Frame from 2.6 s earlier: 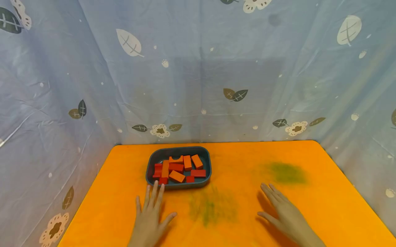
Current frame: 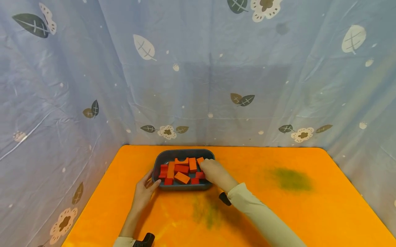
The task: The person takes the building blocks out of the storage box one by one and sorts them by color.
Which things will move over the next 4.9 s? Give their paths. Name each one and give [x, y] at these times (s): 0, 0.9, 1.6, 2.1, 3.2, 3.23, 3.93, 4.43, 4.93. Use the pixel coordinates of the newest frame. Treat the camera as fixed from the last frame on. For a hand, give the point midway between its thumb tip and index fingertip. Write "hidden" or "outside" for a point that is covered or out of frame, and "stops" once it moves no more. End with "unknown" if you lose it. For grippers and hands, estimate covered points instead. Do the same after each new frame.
flat red rectangular block: [200, 175] [202, 174] [211, 161] [227, 157] [231, 166] stops
right hand: [205, 174] [206, 172] [215, 162] [232, 158] [236, 168] [236, 168] [230, 160] [208, 163] [201, 176]

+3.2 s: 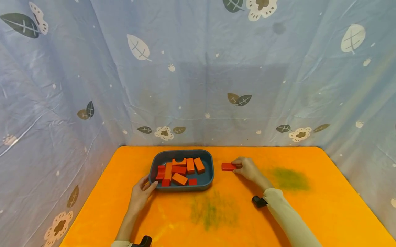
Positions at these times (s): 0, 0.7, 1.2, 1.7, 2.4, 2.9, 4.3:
red cube block: [192, 183] [192, 183] [192, 183] [192, 183] [192, 183] [192, 180] [234, 159]
right hand: [233, 168] [227, 160] [205, 164] [199, 177] [194, 184] [192, 182] [236, 159]

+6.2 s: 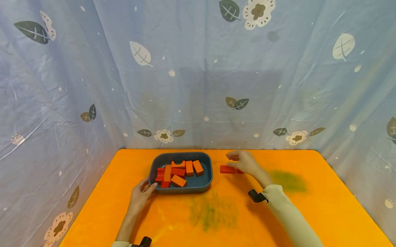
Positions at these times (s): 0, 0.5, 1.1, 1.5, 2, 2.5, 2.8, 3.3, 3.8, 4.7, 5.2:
thick red rectangular block: [178, 172] [178, 172] [178, 172] [178, 172] [177, 170] [181, 168] [186, 167] [197, 165] [216, 163] [257, 165] [255, 169]
right hand: [227, 161] [193, 167] [182, 176] [183, 176] [182, 173] [184, 168] [190, 166] [202, 164] [222, 162] [264, 165] [262, 170]

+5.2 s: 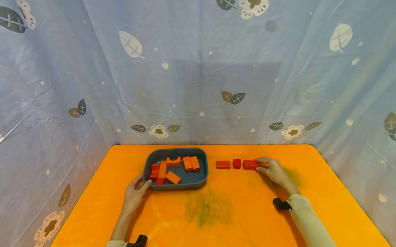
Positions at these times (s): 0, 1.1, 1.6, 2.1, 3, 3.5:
right hand: [258, 165] [208, 166] [171, 179] [159, 183] [160, 182] [160, 178]

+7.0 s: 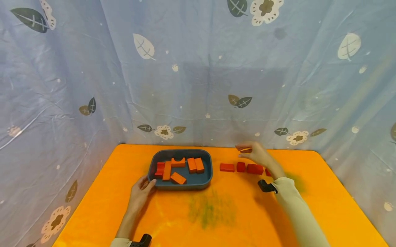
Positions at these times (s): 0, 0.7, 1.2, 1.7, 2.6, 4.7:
red arch block: [160, 169] [160, 169] [160, 169] [159, 169] [161, 167] [281, 165]
right hand: [233, 152] [177, 164] [160, 168] [160, 167] [162, 164] [288, 165]

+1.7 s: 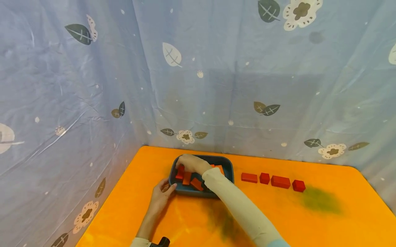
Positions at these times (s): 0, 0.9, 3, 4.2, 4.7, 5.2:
red arch block: [180, 173] [182, 171] [311, 180] [316, 188] stops
right hand: [181, 171] [184, 168] [320, 180] [306, 175] [247, 166] [220, 170]

